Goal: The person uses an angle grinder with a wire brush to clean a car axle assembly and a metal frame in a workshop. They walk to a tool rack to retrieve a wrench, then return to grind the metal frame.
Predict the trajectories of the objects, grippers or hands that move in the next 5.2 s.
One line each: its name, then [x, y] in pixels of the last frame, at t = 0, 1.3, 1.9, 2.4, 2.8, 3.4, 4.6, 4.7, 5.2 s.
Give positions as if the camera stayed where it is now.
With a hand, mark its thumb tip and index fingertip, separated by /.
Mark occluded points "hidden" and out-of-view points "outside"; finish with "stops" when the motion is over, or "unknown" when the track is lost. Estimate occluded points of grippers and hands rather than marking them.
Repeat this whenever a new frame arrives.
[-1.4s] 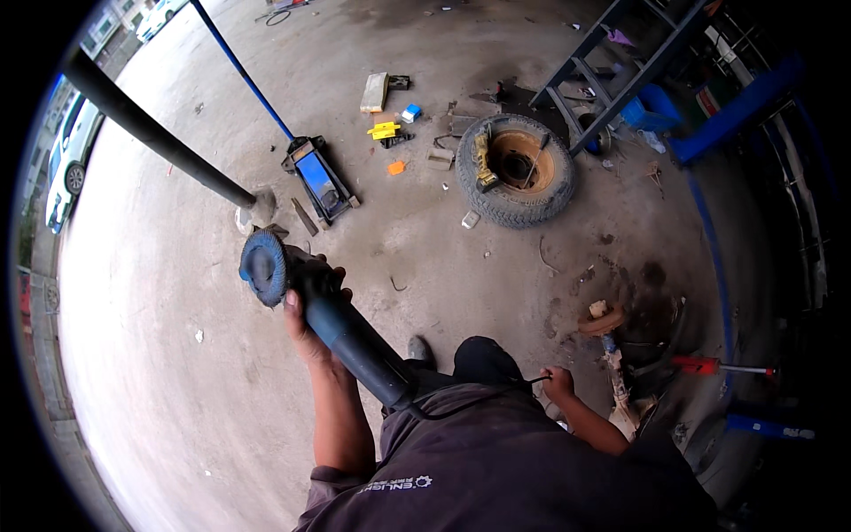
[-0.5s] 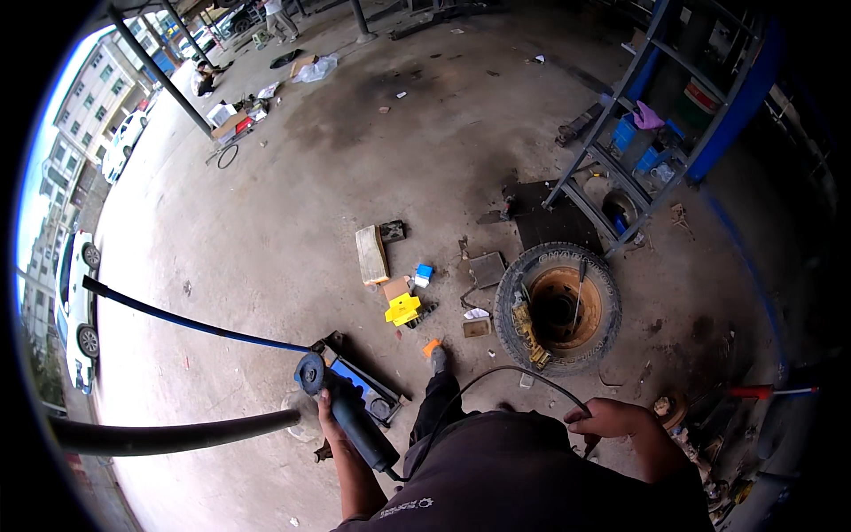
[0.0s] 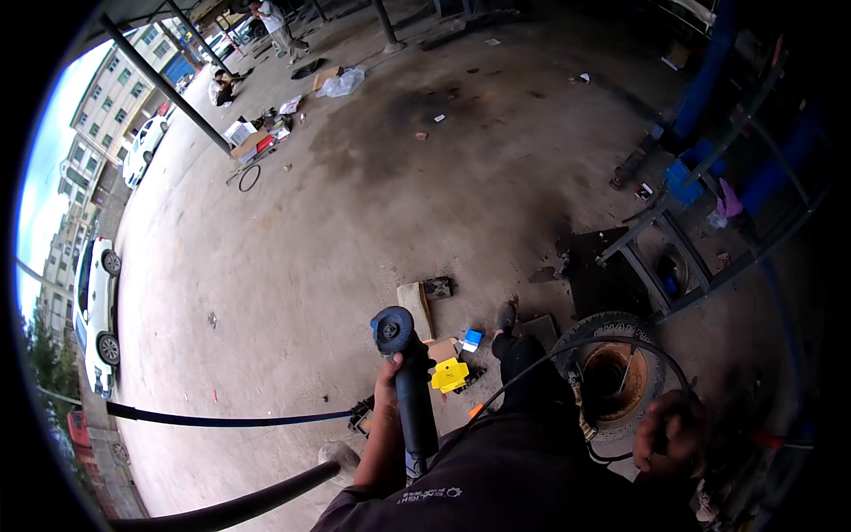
corded angle grinder: [410, 379] [523, 46] [551, 23] [565, 18] outside outside outside stops
left hand: [397, 358]/[418, 343] [522, 36]/[530, 51] [552, 16]/[556, 27] [564, 11]/[570, 21] outside/[594, 1] outside outside stops
right hand: [677, 426]/[655, 408] outside outside outside outside [617, 6]/[617, 9] [631, 20]/[632, 23] [630, 20]/[632, 22] [616, 14]/[618, 17]

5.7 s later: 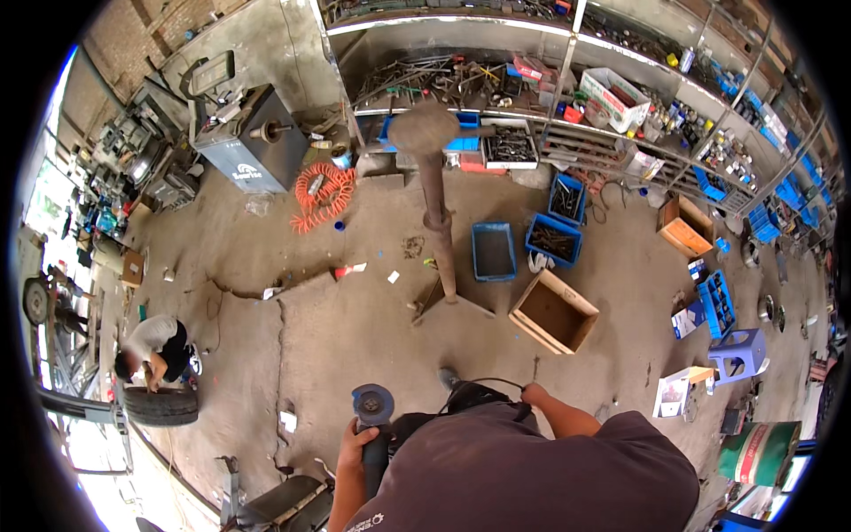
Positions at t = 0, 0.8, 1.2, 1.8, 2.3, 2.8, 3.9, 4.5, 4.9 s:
corded angle grinder: [375, 436] [280, 257] [298, 194] [321, 139] [355, 111] [402, 106] [407, 120] [394, 108] [384, 113]
blue-handled pipe wrench: hidden hidden hidden hidden hidden hidden hidden [451, 83] [414, 89]
left hand: [376, 431]/[378, 415] [279, 246]/[291, 249] [301, 186]/[310, 191] [327, 129]/[335, 137] [360, 104]/[365, 112] [405, 98]/[406, 114] [409, 112]/[408, 128] [396, 97]/[398, 111] [384, 99]/[386, 111]
right hand: [519, 397]/[522, 396] [430, 317]/[440, 324] [426, 293]/[431, 301] [439, 235]/[442, 237] [455, 210]/[457, 213] [525, 149]/[526, 153] [543, 104]/[545, 106] [470, 82]/[467, 87] [444, 74]/[446, 81]

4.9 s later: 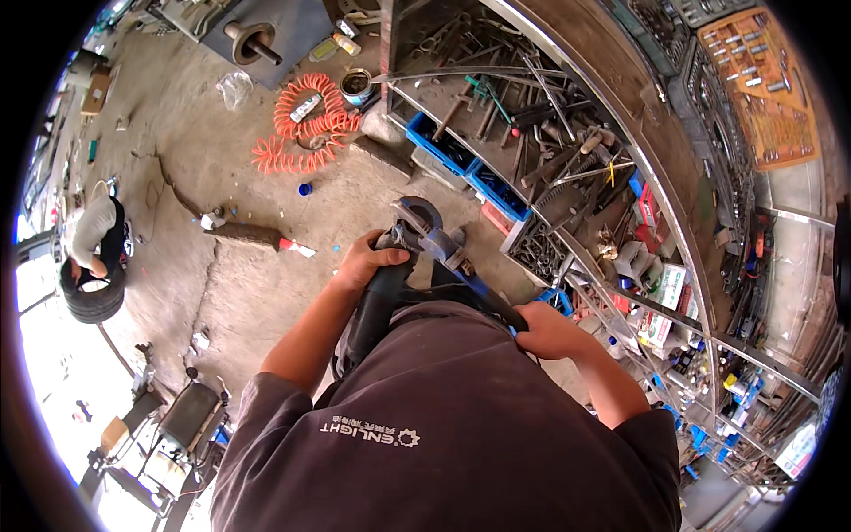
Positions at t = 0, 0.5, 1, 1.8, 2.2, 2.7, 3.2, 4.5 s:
corded angle grinder: [388, 277] [351, 269] [343, 278] [378, 324] [394, 331] [397, 335] [409, 335] [386, 311]
blue-handled pipe wrench: [465, 274] [428, 273] [424, 271] [500, 282] [519, 261] [499, 251] [480, 264] [504, 266]
left hand: [404, 256]/[403, 240] [352, 246]/[366, 237] [346, 257]/[359, 231] [393, 337]/[414, 282] [412, 348]/[433, 296] [413, 357]/[430, 303] [420, 359]/[435, 301] [399, 332]/[412, 279]
right hand: [518, 338]/[512, 331] [489, 330]/[493, 318] [481, 330]/[481, 312] [563, 274]/[557, 261] [571, 200]/[564, 201] [527, 183]/[525, 185] [475, 173]/[482, 175] [531, 258]/[530, 255]

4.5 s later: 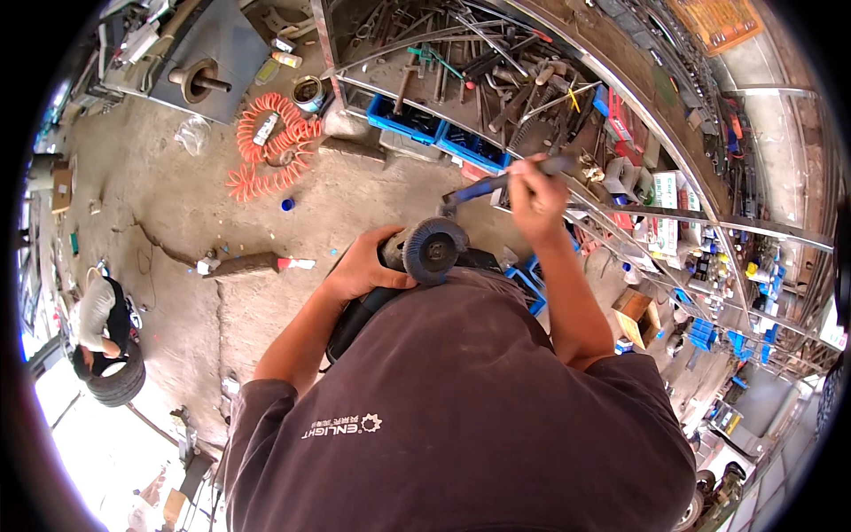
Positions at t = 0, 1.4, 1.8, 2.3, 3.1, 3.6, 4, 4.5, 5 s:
corded angle grinder: [394, 270] [390, 279] [392, 296] [396, 295] [430, 265] [428, 269] [425, 272] [422, 273] [417, 273]
blue-handled pipe wrench: [492, 185] [462, 162] [435, 180] [424, 189] [423, 197] [405, 227] [404, 228] [397, 230] [411, 218]
left hand: [411, 285]/[410, 234] [414, 291]/[421, 240] [412, 306]/[411, 257] [413, 311]/[413, 264] [445, 256]/[421, 248] [437, 259]/[418, 262] [434, 261]/[416, 265] [424, 265]/[409, 272] [422, 267]/[406, 272]
right hand: [515, 171]/[514, 167] [449, 57]/[457, 83] [394, 92]/[402, 98] [373, 117]/[372, 116] [380, 164]/[388, 167] [367, 215]/[371, 219] [366, 220]/[368, 217] [366, 213]/[366, 211] [372, 201]/[377, 203]

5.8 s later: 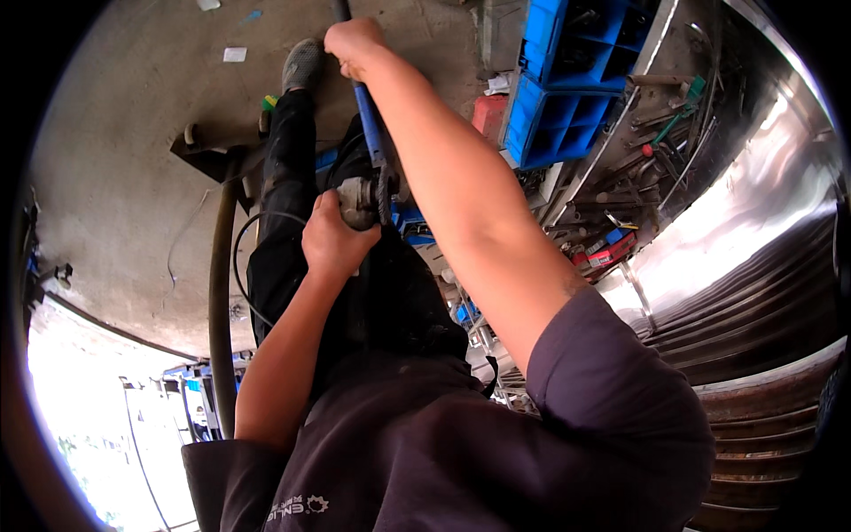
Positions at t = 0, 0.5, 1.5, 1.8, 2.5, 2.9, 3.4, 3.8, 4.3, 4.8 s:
corded angle grinder: [359, 229] [361, 221] [356, 227] [357, 225] [367, 231] [365, 232] [325, 267] [304, 210] [259, 223] [394, 246]
blue-handled pipe wrench: [370, 122] [380, 123] [372, 99] [393, 116] [386, 133] [401, 138] [320, 211] [559, 229] [600, 242] hidden
left hand: [373, 225]/[341, 203] [377, 224]/[345, 199] [372, 220]/[341, 196] [374, 224]/[344, 199] [381, 232]/[352, 209] [381, 229]/[352, 204] [361, 211]/[347, 183] [312, 180]/[298, 158] [272, 191]/[266, 173] [421, 228]/[401, 193]
right hand: [332, 44]/[338, 48] [346, 32]/[344, 39] [335, 7]/[334, 20] [374, 29]/[371, 36] [353, 44]/[362, 47] [375, 41]/[374, 48] [317, 215]/[323, 190] [552, 213]/[557, 213] [599, 245]/[601, 241] [499, 258]/[501, 248]

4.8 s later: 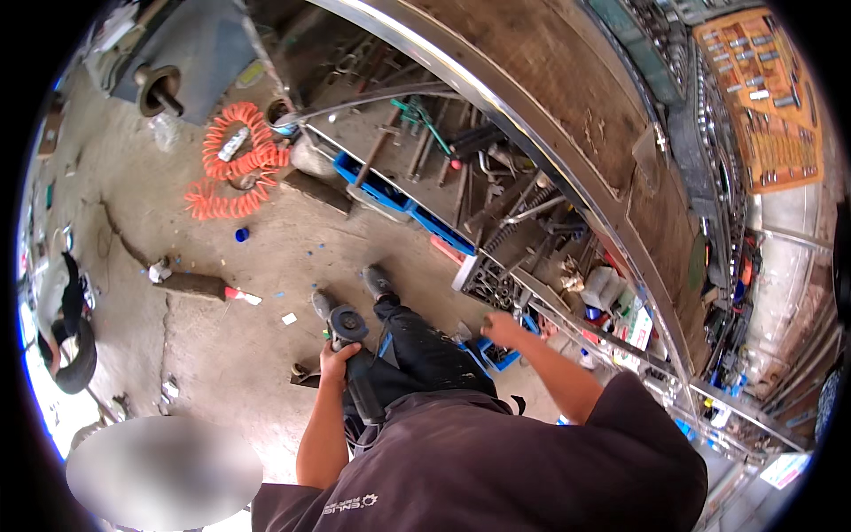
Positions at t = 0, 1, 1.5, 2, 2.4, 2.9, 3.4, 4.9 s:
corded angle grinder: [356, 362] [299, 402] [255, 399] [238, 392] [240, 395] [251, 405] [232, 404] [302, 199]
left hand: [355, 345]/[347, 336] [275, 401]/[284, 394] [233, 395]/[241, 391] [220, 383]/[226, 382] [223, 389]/[229, 388] [237, 399]/[240, 396] [227, 388]/[228, 386] [324, 197]/[327, 170]
right hand: [480, 329]/[485, 320] [460, 300]/[466, 301] [443, 346]/[447, 344] [435, 377]/[436, 378] [430, 365]/[431, 365] [419, 353]/[425, 351] [412, 353]/[417, 350] [336, 415]/[335, 411]

